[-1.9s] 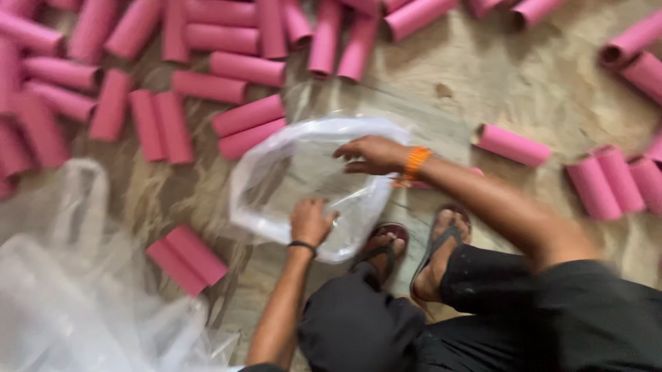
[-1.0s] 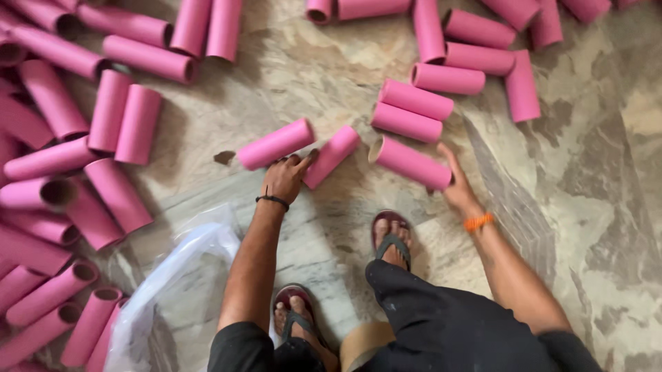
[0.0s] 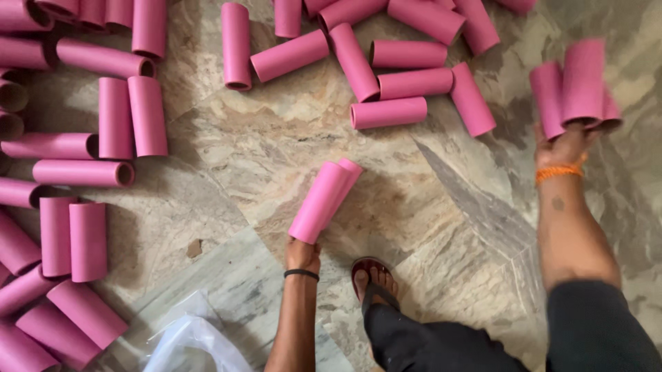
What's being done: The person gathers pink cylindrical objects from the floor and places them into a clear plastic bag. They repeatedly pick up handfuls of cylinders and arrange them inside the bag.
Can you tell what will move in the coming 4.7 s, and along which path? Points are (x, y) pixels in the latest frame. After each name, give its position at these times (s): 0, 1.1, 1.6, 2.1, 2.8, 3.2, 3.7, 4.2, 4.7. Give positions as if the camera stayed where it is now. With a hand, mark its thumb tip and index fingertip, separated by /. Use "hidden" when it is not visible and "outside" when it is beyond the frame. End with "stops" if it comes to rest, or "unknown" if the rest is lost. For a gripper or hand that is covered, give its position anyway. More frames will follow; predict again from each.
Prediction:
bunch of pink tubes: (325, 199) (269, 306) (218, 331) (162, 325) (275, 278) (311, 309) outside outside outside
bunch of pink tubes: (574, 88) (228, 176) (221, 245) (217, 271) (371, 212) (347, 242) (340, 327) outside outside
left hand: (308, 227)/(304, 225) (276, 329)/(276, 321) (245, 351)/(245, 337) (185, 342)/(183, 331) (262, 302)/(260, 288) (296, 333)/(293, 320) (288, 357)/(289, 350) outside outside
right hand: (582, 109)/(594, 108) (257, 185)/(249, 179) (264, 251)/(251, 256) (260, 274)/(250, 266) (386, 235)/(405, 214) (377, 261)/(379, 236) (364, 326)/(342, 319) outside outside

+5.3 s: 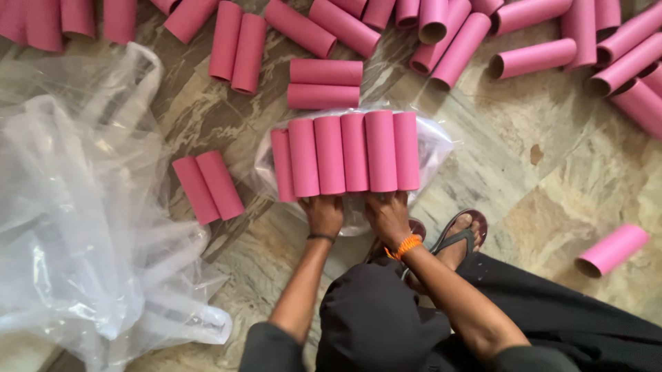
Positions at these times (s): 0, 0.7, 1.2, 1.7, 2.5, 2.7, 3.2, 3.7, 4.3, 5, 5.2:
clear plastic bag with rolled rim: (354, 165) (351, 166) (343, 158) (348, 170) (376, 150) (380, 156) (370, 165) (367, 156) (376, 169) (358, 151) (358, 151)
bunch of pink tubes: (308, 157) (312, 160) (312, 160) (312, 160) (312, 160) (311, 167) (298, 166) (303, 166) (295, 175) (305, 158) (305, 158)
bunch of pink tubes: (380, 152) (391, 145) stops
bunch of pink tubes: (208, 187) (208, 187) (208, 187) (208, 187) (208, 187) (208, 187) (208, 187) (208, 187) (208, 187) (197, 173) (188, 176)
left hand: (340, 197)/(332, 182) (278, 123)/(270, 137) (255, 142)/(243, 138) (285, 195)/(258, 181) (271, 192)/(257, 175) (273, 186)/(265, 170) (273, 191)/(254, 169) (271, 184)/(252, 163) (270, 208)/(257, 184) (210, 192)/(164, 192) (208, 196)/(181, 195)
right hand: (366, 206)/(364, 194) (421, 120)/(434, 122) (436, 115)/(442, 121) (422, 181)/(435, 160) (490, 130)/(523, 91) (312, 200)/(303, 180) (303, 194)/(294, 169) (327, 167)/(320, 142) (311, 215)/(288, 181) (344, 202)/(328, 171) (429, 187)/(429, 151)

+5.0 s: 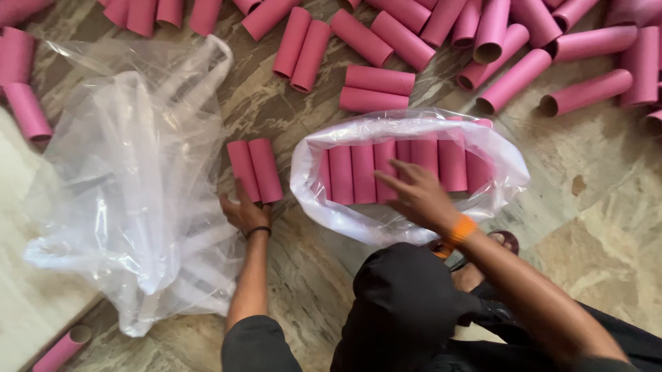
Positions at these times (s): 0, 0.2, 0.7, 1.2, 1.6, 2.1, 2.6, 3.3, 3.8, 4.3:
bunch of pink tubes: (254, 170) (244, 173) (225, 136) (597, 72) (580, 65) (597, 79) (655, 106) (647, 129) outside outside
bunch of pink tubes: hidden hidden hidden (660, 104) (660, 104) outside outside outside outside outside
left hand: (259, 191)/(221, 187) (255, 195)/(232, 192) (229, 148)/(223, 141) (521, 75)/(532, 61) (531, 76)/(512, 68) (551, 93)/(549, 92) (604, 112)/(598, 109) (594, 149)/(593, 149) outside/(658, 34) outside
right hand: (386, 205)/(374, 175) (467, 196)/(470, 163) outside outside outside outside outside outside outside outside

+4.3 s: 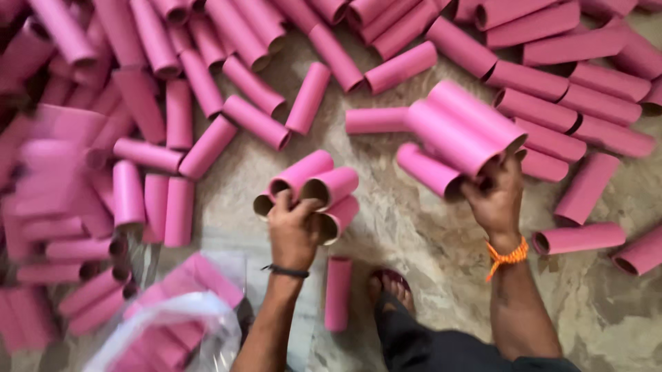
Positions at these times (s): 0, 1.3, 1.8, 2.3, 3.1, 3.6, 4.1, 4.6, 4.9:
clear plastic bag with rolled rim: (171, 320) (171, 320) (171, 320) (181, 324) (194, 345) (220, 342) (221, 343) (239, 320) (233, 300)
bunch of pink tubes: (310, 196) outside outside stops
bunch of pink tubes: (460, 139) (114, 329) (169, 336) (169, 336) (169, 336) (206, 342) (215, 330) (211, 340) (211, 340)
left hand: (312, 215)/(315, 205) outside outside outside outside outside (240, 333)/(231, 318) outside outside
right hand: (460, 183)/(471, 166) outside outside (156, 293)/(166, 274) (169, 323)/(173, 307) (186, 364)/(186, 340) outside/(184, 353) (173, 368)/(174, 350) (170, 348)/(169, 336)

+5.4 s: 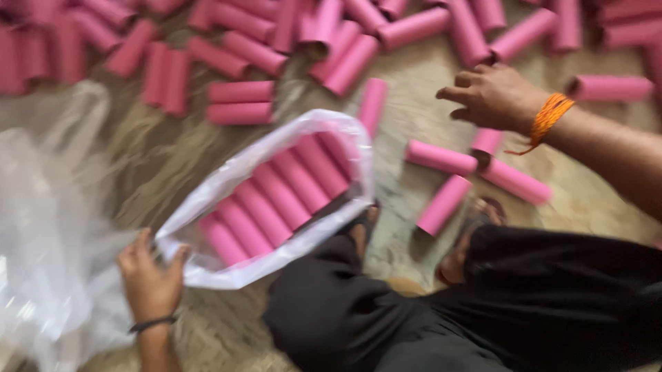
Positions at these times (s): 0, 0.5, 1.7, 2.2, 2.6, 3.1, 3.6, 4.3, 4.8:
clear plastic bag with rolled rim: (267, 202) (252, 211) stops
bunch of pink tubes: (443, 205) (443, 205) (457, 109) (462, 148) (456, 106) (440, 76) (406, 36) (450, 42) (434, 36)
bunch of pink tubes: (441, 157) (440, 156) (614, 90) (627, 102) (568, 73) (607, 7) (529, 126) (507, 149) (610, 97)
left hand: (185, 242)/(157, 227) (445, 236)/(464, 210) (454, 124)/(451, 120) (457, 130)/(457, 128) (450, 114)/(453, 111) (438, 93)/(442, 88) (396, 44)/(395, 42) (447, 55)/(447, 53) (437, 54)/(433, 52)
right hand: (455, 120)/(444, 98) (471, 164)/(453, 152) (653, 95)/(635, 93) (659, 113)/(650, 111) (596, 96)/(579, 90) (614, 29)/(606, 25) (530, 155)/(538, 134) (516, 175)/(514, 162) (609, 140)/(606, 118)

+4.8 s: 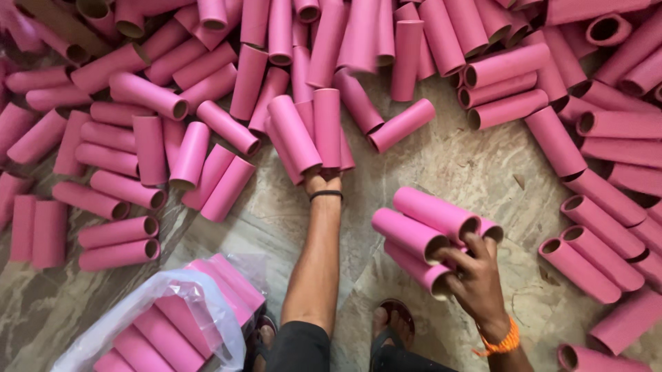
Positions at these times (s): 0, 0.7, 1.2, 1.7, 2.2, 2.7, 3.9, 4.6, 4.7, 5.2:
clear plastic bag with rolled rim: (165, 320) (165, 320) (165, 320) (165, 320) (198, 315) (159, 327) (134, 350) (180, 320) (154, 333) (135, 369)
bunch of pink tubes: (306, 134) (292, 280) outside outside outside outside outside outside outside (143, 368)
bunch of pink tubes: (432, 238) (405, 237) outside (125, 370) stops
left hand: (306, 157)/(306, 151) (295, 293)/(305, 271) outside outside (92, 345)/(109, 350) (76, 351)/(67, 353) outside outside outside outside
right hand: (448, 276)/(438, 255) (420, 240)/(407, 227) outside (199, 355)/(198, 356) (198, 245)/(210, 235) (159, 262)/(157, 252) (194, 247)/(185, 240) outside outside outside

